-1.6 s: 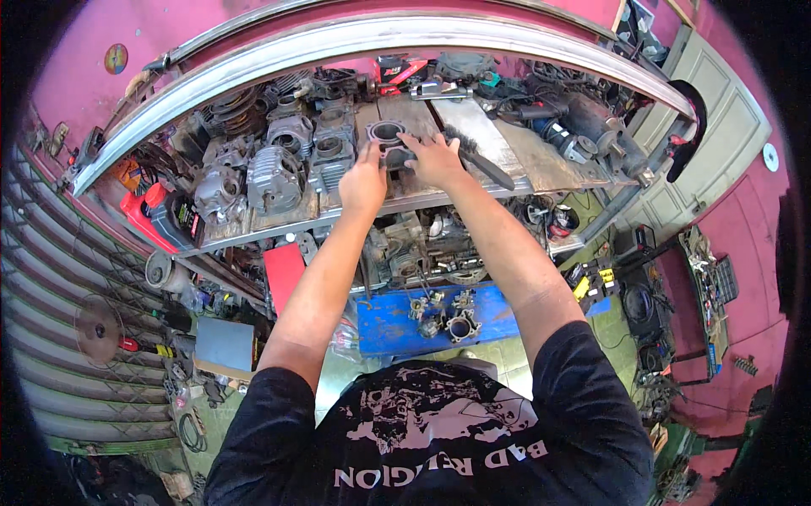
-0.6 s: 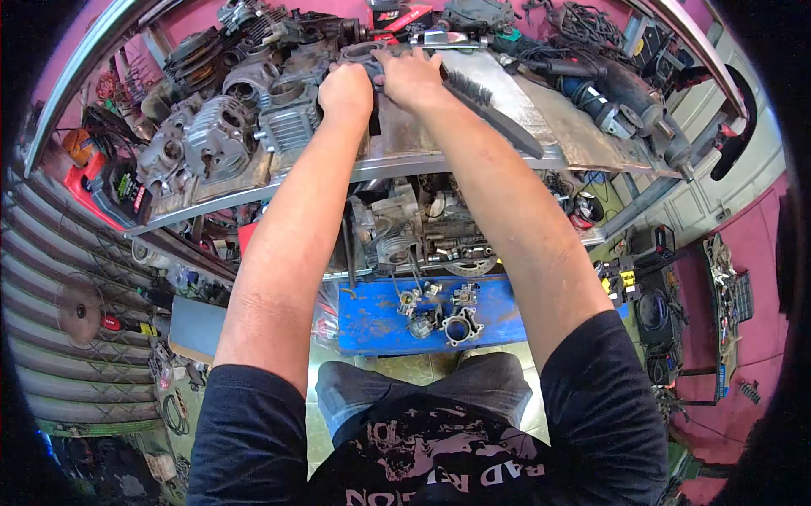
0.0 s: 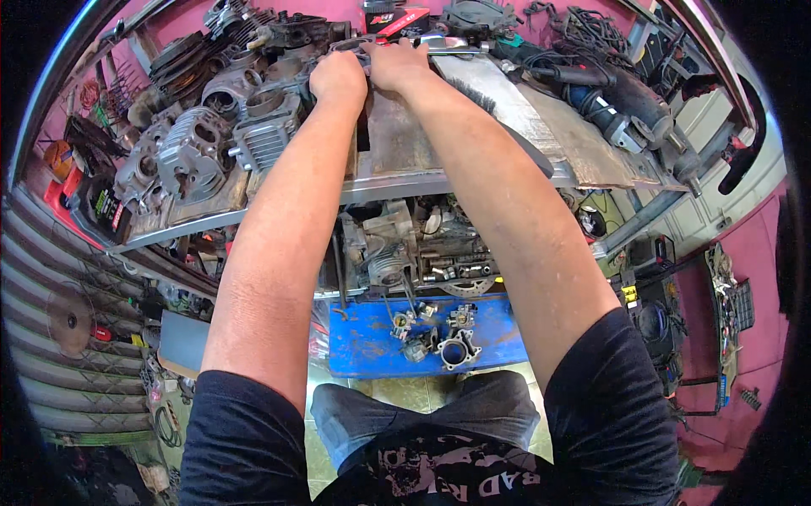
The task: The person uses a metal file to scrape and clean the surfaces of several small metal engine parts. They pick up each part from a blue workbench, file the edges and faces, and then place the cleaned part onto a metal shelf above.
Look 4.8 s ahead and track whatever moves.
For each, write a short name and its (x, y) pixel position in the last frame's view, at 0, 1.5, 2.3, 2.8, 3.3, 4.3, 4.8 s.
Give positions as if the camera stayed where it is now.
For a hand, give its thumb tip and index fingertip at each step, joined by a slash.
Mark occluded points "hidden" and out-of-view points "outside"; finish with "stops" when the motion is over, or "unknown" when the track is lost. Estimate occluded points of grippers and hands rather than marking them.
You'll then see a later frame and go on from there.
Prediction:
grey metal engine cylinder block with flange: (456, 350) (456, 350) (456, 350) (459, 356) (474, 347) (467, 372) (417, 250)
left hand: (350, 69)/(344, 69) (426, 284)/(442, 257) (448, 388)/(446, 363) (437, 378)/(441, 367) (451, 390)/(453, 356) (443, 398)/(452, 378) (392, 316)/(401, 284)
right hand: (364, 71)/(364, 47) (432, 137)/(421, 95) (468, 366)/(460, 353) (462, 378)/(462, 368) (455, 363)/(466, 358) (464, 402)/(471, 380) (434, 317)/(436, 283)

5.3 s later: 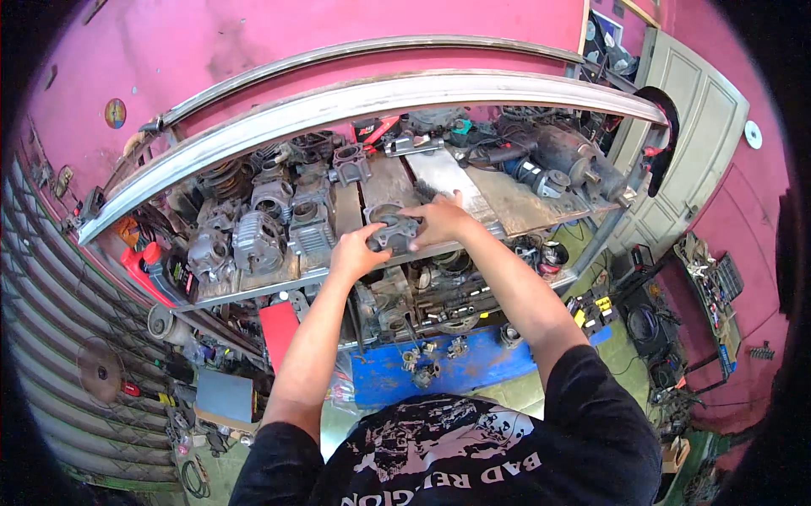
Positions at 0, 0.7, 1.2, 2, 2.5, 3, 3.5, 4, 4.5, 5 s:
dark long-handled wire brush: (433, 195) (454, 215) (443, 238) (412, 218) (407, 218) (388, 214) (378, 216) (408, 213) (415, 215) (435, 225)
right hand: (417, 248)/(408, 215) (455, 223)/(464, 212) (443, 262)/(453, 240) (421, 239)/(421, 219) (417, 235)/(416, 212) (398, 232)/(396, 213) (388, 240)/(387, 219) (414, 236)/(418, 209) (424, 232)/(429, 209) (437, 254)/(444, 229)

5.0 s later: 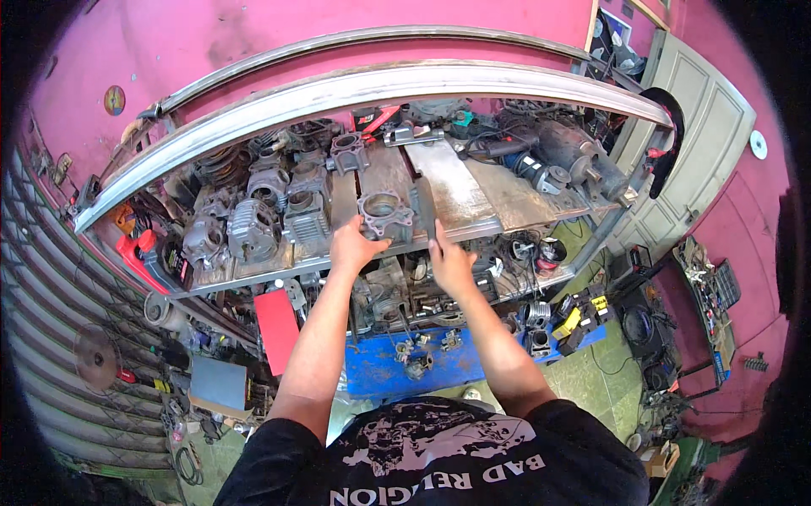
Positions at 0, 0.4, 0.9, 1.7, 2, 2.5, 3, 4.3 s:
grey metal engine cylinder block with flange: (385, 214) (383, 215) (384, 215) (364, 199) (359, 206) (363, 205) (361, 203) (367, 199)
dark long-handled wire brush: (430, 216) (429, 244) (423, 258) (372, 202) (368, 220) (363, 206) (369, 212) (401, 202)
left hand: (388, 243)/(363, 221) (384, 241)/(361, 225) (383, 238)/(363, 224) (361, 217)/(336, 193) (359, 230)/(339, 200) (359, 225)/(342, 195) (359, 227)/(345, 196) (370, 222)/(355, 178)
right hand: (431, 246)/(439, 221) (426, 258)/(431, 240) (420, 297)/(434, 268) (379, 239)/(378, 211) (377, 244)/(374, 213) (369, 242)/(369, 210) (379, 243)/(376, 212) (401, 237)/(405, 204)

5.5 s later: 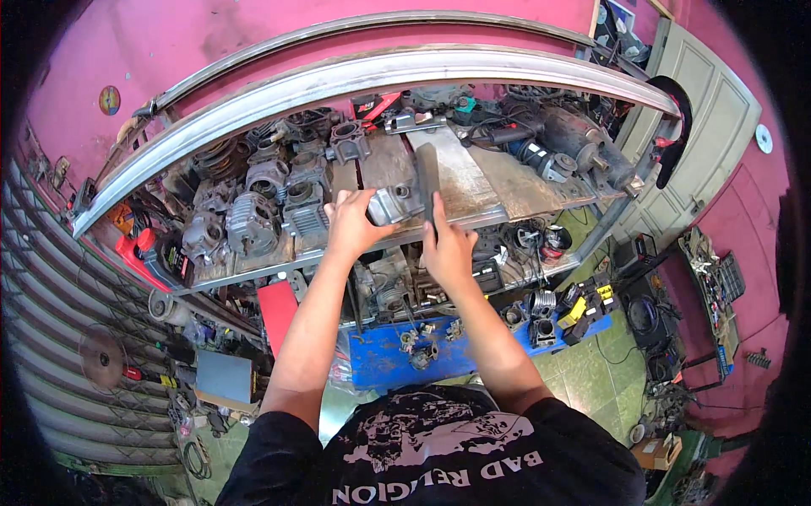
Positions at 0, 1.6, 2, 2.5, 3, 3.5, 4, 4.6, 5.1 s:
grey metal engine cylinder block with flange: (393, 205) (377, 205) (395, 201) (405, 194) (428, 195) (434, 191) (386, 196) (370, 217) (376, 213)
dark long-handled wire brush: (431, 190) (479, 247) (492, 252) (428, 194) (445, 171) (476, 183) (442, 200) (378, 195) (409, 188)
left hand: (393, 227)/(374, 191) (409, 204)/(382, 168) (417, 200)/(402, 170) (402, 219)/(398, 179) (420, 216)/(419, 176) (425, 214)/(418, 176) (384, 223)/(361, 181) (377, 242)/(356, 209) (376, 240)/(355, 211)
right hand: (423, 230)/(436, 195) (475, 275)/(487, 250) (489, 275)/(502, 250) (431, 237)/(438, 198) (443, 217)/(452, 179) (462, 230)/(481, 194) (436, 244)/(449, 209) (392, 242)/(389, 202) (414, 233)/(417, 193)

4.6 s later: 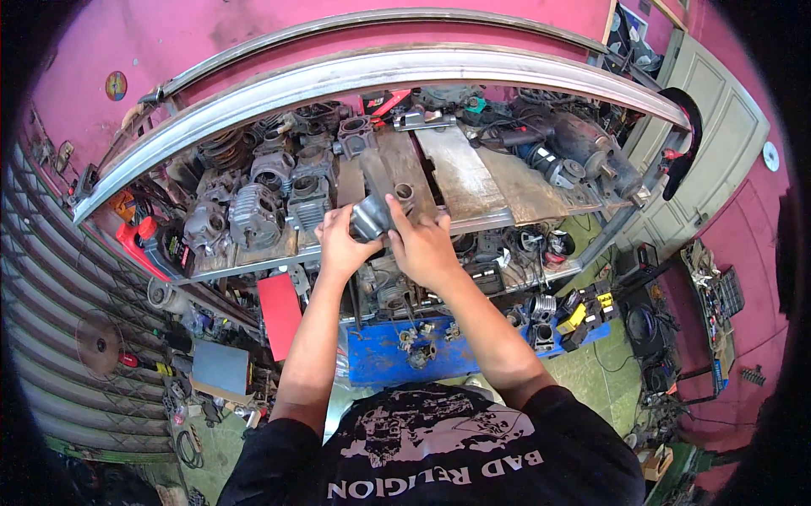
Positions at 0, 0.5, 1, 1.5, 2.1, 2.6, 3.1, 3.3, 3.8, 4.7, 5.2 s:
grey metal engine cylinder block with flange: (375, 215) (380, 211) (379, 209) (392, 209) (388, 214) (391, 212) (388, 213) (389, 215) (389, 209) (386, 209) (376, 197)
dark long-handled wire brush: (384, 194) (416, 188) (416, 208) (434, 211) (413, 225) (430, 218) (428, 207) (403, 221) (463, 166) (471, 182) (471, 182)
left hand: (381, 241)/(360, 207) (380, 239)/(360, 208) (381, 233)/(358, 206) (372, 198)/(374, 204) (366, 207)/(372, 213) (367, 205)/(372, 213) (366, 205)/(370, 216) (366, 206)/(369, 218) (364, 202)/(366, 219) (378, 183)/(372, 193) (376, 200)/(359, 177)
right hand: (396, 241)/(394, 201) (419, 233)/(423, 193) (419, 249)/(427, 211) (426, 254)/(435, 218) (414, 271)/(420, 232) (426, 263)/(436, 224) (415, 258)/(423, 216) (410, 267)/(411, 226) (471, 201)/(466, 167) (419, 216)/(400, 187) (389, 220)/(402, 206)

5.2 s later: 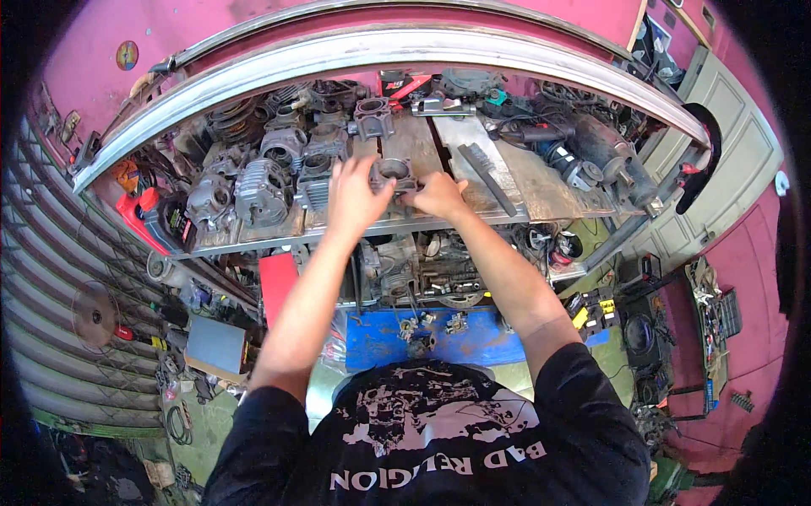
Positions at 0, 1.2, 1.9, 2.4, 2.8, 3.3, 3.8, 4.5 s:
grey metal engine cylinder block with flange: (393, 180) (385, 158) (383, 148) (374, 152) hidden hidden hidden hidden
tarnished metal engine cylinder block: (514, 317) (514, 317) (514, 317) (514, 317) (514, 317) (515, 312) (501, 321) (488, 328)
left hand: (393, 182)/(377, 157) (375, 166)/(374, 151) (369, 152)/(368, 152) (392, 334)/(394, 323) (427, 379)/(428, 371) (505, 336)/(509, 321) (481, 348)/(493, 327) (473, 348)/(477, 341)
right hand: (404, 205)/(418, 192) (393, 172)/(392, 141) (394, 156)/(387, 132) (454, 323)/(449, 307) (506, 387)/(512, 376) (515, 330)/(514, 326) (482, 349)/(488, 340) (489, 347)/(485, 341)

